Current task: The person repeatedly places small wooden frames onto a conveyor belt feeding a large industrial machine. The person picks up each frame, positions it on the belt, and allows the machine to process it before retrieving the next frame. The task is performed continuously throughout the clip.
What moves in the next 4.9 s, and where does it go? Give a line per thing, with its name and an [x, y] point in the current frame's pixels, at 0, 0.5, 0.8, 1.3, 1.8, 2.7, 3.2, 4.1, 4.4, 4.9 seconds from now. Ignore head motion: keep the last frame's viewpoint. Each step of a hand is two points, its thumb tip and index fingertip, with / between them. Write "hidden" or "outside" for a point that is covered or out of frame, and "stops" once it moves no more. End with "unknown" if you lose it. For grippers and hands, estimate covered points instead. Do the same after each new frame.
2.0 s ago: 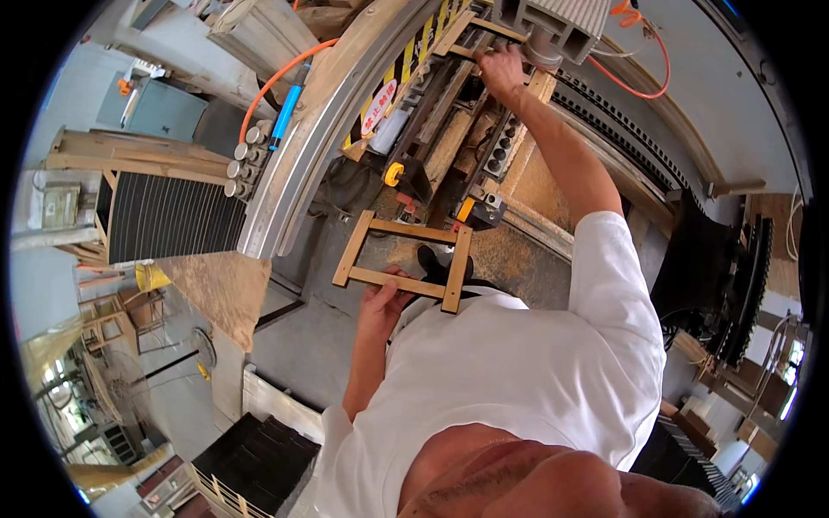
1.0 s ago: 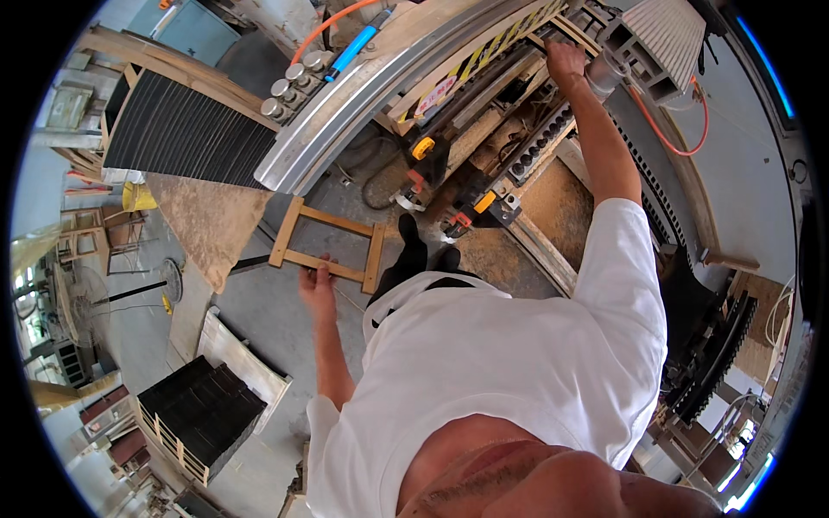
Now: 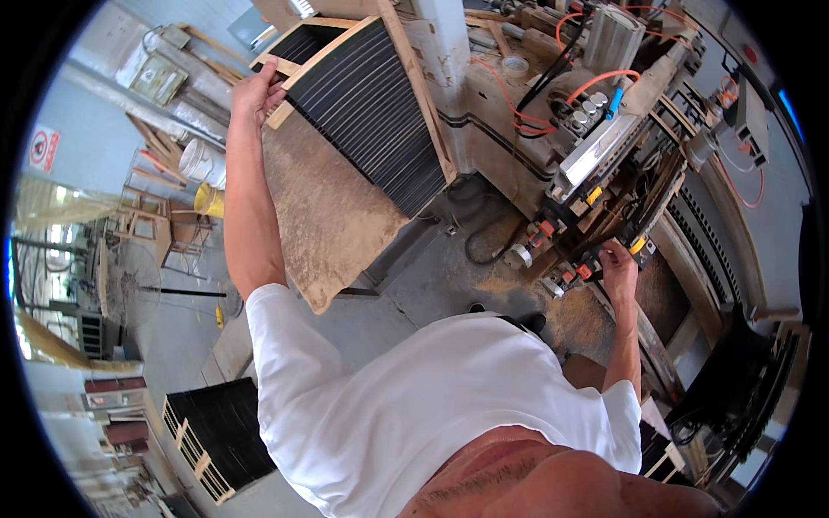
small wooden frame: [301, 54] [320, 40] [320, 40] [320, 40] [320, 40] [320, 40] [320, 40] [320, 40] [320, 40] hidden
small wooden frame: [674, 120] [674, 120] [674, 120] [674, 120] [674, 120] [649, 204] [592, 264] [492, 283] [469, 269] [288, 155]
small wooden frame: [663, 456] [663, 456] [663, 456] [665, 478] [728, 396] [706, 191] [665, 133] [665, 118] [666, 114] [674, 122]
left hand: [272, 60]/[274, 73] [314, 125]/[332, 122] [527, 267]/[530, 266] [595, 279]/[594, 277] [645, 158]/[638, 156] [627, 210]/[632, 208] [565, 277]/[567, 269] [487, 295]/[479, 292] [452, 297]/[441, 289] [247, 199]/[248, 186]
right hand: [606, 253]/[608, 245] [621, 308]/[627, 302] [665, 414]/[673, 412] [641, 476]/[649, 475] [688, 423]/[699, 417] [683, 214]/[685, 206] [657, 150]/[651, 136] [660, 127]/[654, 119] [662, 127]/[656, 120] [653, 133]/[651, 125]

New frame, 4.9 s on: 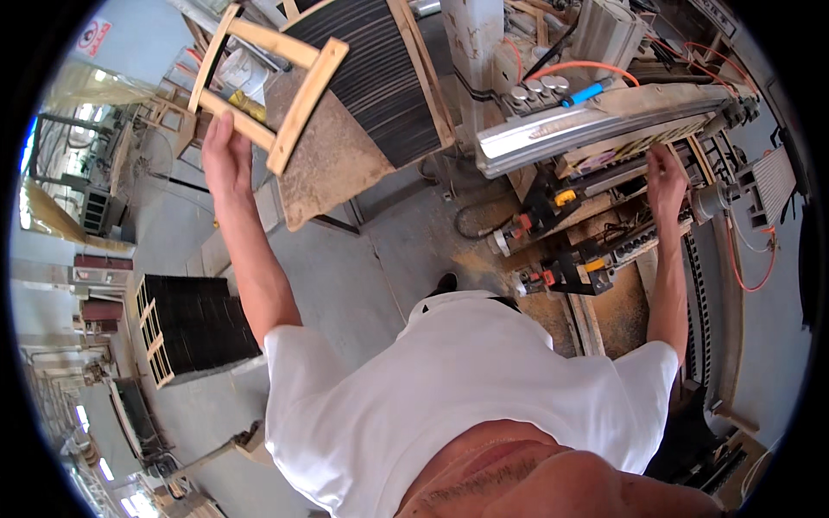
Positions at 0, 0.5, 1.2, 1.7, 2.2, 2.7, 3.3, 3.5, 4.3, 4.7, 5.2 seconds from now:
small wooden frame: [266, 85] outside outside outside stops
small wooden frame: [693, 162] [693, 162] [693, 162] [693, 162] [693, 162] [680, 167] [597, 228] [561, 240] [470, 257] [441, 251] [334, 184]
small wooden frame: [539, 511] [539, 511] [539, 511] [539, 511] [537, 511] [625, 448] [664, 214] [659, 185] [685, 156] stops
left hand: [225, 115]/[232, 105] outside/[278, 3] outside [513, 286]/[523, 273] [627, 187]/[627, 190] [677, 152]/[665, 162] [566, 231]/[575, 230] [524, 246]/[533, 242] [453, 262]/[457, 261] [435, 259]/[431, 253] [292, 217]/[290, 202]
right hand: [652, 155]/[654, 147] [562, 270]/[567, 264] [550, 345]/[558, 337] [537, 491]/[546, 497] [522, 503]/[529, 506] [584, 458]/[597, 458] [649, 232]/[654, 223] [645, 200]/[645, 183] [677, 167]/[675, 156] [678, 162]/[677, 153] [675, 155]/[679, 144]

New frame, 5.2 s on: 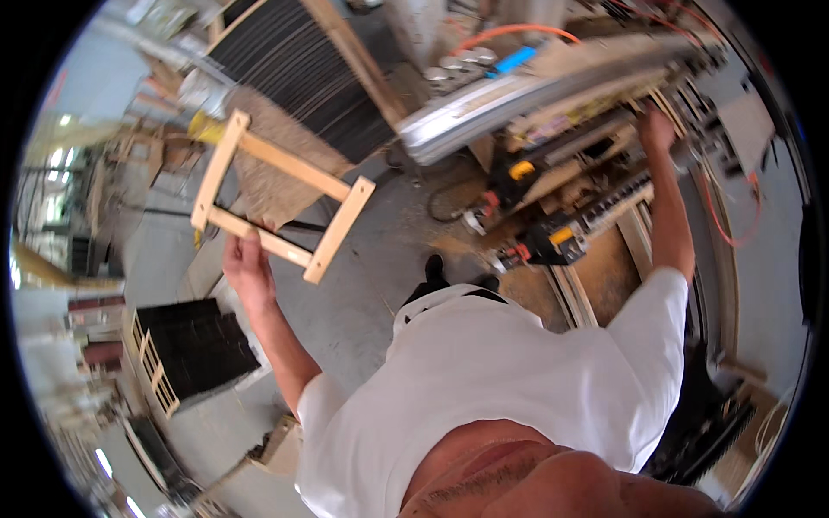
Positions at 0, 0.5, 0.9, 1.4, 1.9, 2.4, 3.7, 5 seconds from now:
small wooden frame: [281, 194] [215, 20] outside outside [238, 5] stops
small wooden frame: [655, 114] [656, 118] [656, 118] [656, 118] [656, 118] [656, 118] [506, 220] [393, 223]
small wooden frame: [535, 489] [535, 489] [535, 489] [535, 489] [535, 489] [539, 487] [626, 145] [653, 110]
left hand: [249, 231]/[247, 217] [184, 37]/[192, 36] [244, 8]/outside outside [451, 241]/[459, 239] [593, 159]/[593, 158] [475, 236]/[485, 227] [379, 245]/[374, 235]
right hand: [643, 114]/[646, 103] [547, 193]/[554, 181] [528, 270]/[539, 261] [537, 333]/[547, 326] [528, 466]/[537, 473] [524, 481]/[533, 483] [611, 163]/[608, 144] [645, 124]/[642, 118]

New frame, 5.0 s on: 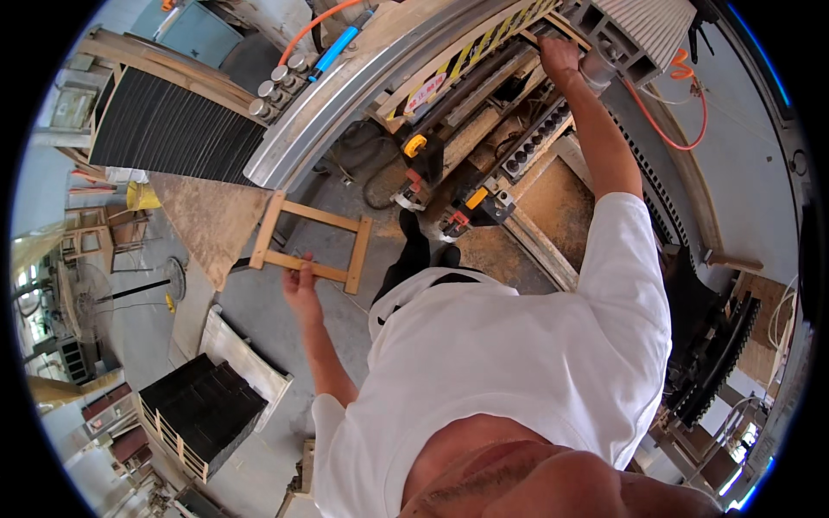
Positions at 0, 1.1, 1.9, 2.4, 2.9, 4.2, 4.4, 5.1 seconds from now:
small wooden frame: [311, 241] [118, 82] [98, 103] stops
small wooden frame: [554, 34] [558, 42] [558, 42] [558, 42] [558, 42] [426, 191] [408, 215] [356, 239]
small wooden frame: hidden [522, 468] [522, 468] [539, 459] [560, 444] [524, 86] [537, 71] [554, 34]
left hand: [306, 266]/[300, 257] [94, 108]/[94, 119] [83, 148]/[76, 140] [421, 242]/[426, 229] [509, 88]/[509, 86] [396, 205]/[403, 193] [378, 233]/[383, 221] [342, 252]/[343, 247]
right hand: [548, 50]/[543, 45] [466, 222]/[470, 212] [524, 355]/[533, 348] [519, 436]/[529, 438] [544, 435]/[553, 434] [511, 108]/[506, 94] [527, 92]/[518, 75] [549, 53]/[541, 40]

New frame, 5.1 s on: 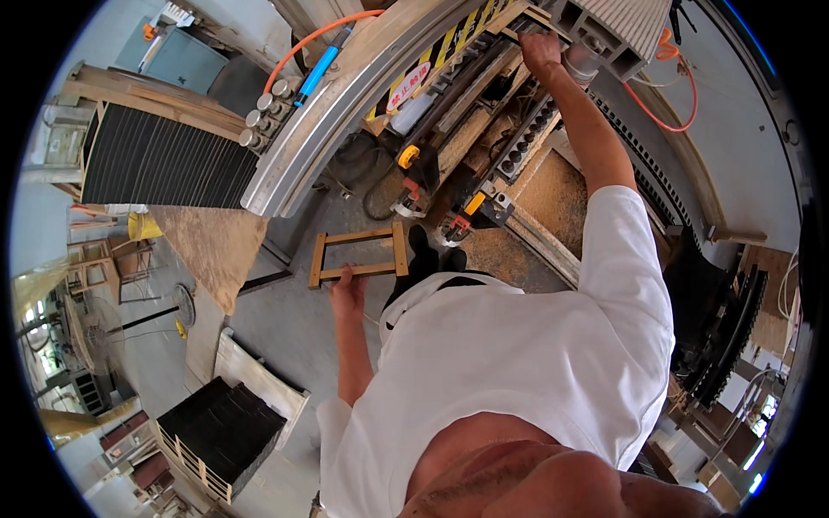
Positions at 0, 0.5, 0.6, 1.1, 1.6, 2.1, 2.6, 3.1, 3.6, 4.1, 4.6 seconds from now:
small wooden frame: [359, 254] [318, 261] [296, 265] [106, 222] [112, 106] [82, 143] stops
small wooden frame: [534, 28] [538, 31] [533, 30] [535, 38] [535, 38] [535, 38] [535, 38] [535, 38] [535, 38] [535, 78] [409, 205]
small wooden frame: [548, 444] [548, 444] [548, 444] [548, 444] [548, 444] [548, 444] [548, 444] [556, 439] [599, 387] [604, 224] [518, 73]
left hand: [346, 268]/[347, 263] [304, 280]/[300, 274] [279, 289]/[276, 281] [88, 277]/[87, 265] [83, 142]/[88, 149] [135, 226]/[143, 219] [411, 279]/[413, 277] [438, 258]/[440, 254] [517, 65]/[513, 66] [527, 86]/[531, 84] [392, 238]/[397, 223]
right hand: [531, 49]/[521, 36] [532, 44]/[528, 41] [529, 43]/[525, 40] [468, 68]/[465, 54] [445, 226]/[448, 217] [486, 274]/[492, 264] [551, 409]/[569, 408] [543, 424]/[556, 421] [571, 397]/[583, 391] [574, 257]/[581, 244] [504, 92]/[495, 74]

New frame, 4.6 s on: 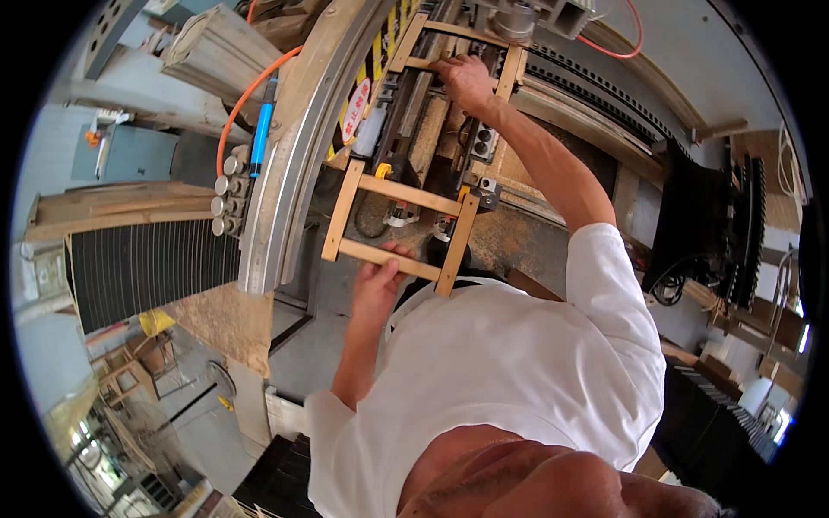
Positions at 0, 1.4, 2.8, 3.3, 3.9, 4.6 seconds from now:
small wooden frame: [399, 227] [314, 302] [65, 259] [68, 262] hidden hidden
small wooden frame: [456, 54] [465, 5] [460, 13] stops
small wooden frame: [618, 379] [618, 379] [618, 379] [618, 379] [611, 374] [624, 353]
left hand: [394, 261]/[394, 244] [331, 319]/[318, 311] [66, 263]/[59, 257] [70, 258]/[58, 252] [431, 276]/[433, 262] [457, 26]/[449, 40]
right hand: [450, 78]/[434, 63] [463, 18]/[455, 15] [465, 217]/[467, 208] [519, 265]/[523, 256] [589, 387]/[601, 383] [606, 366]/[615, 360]

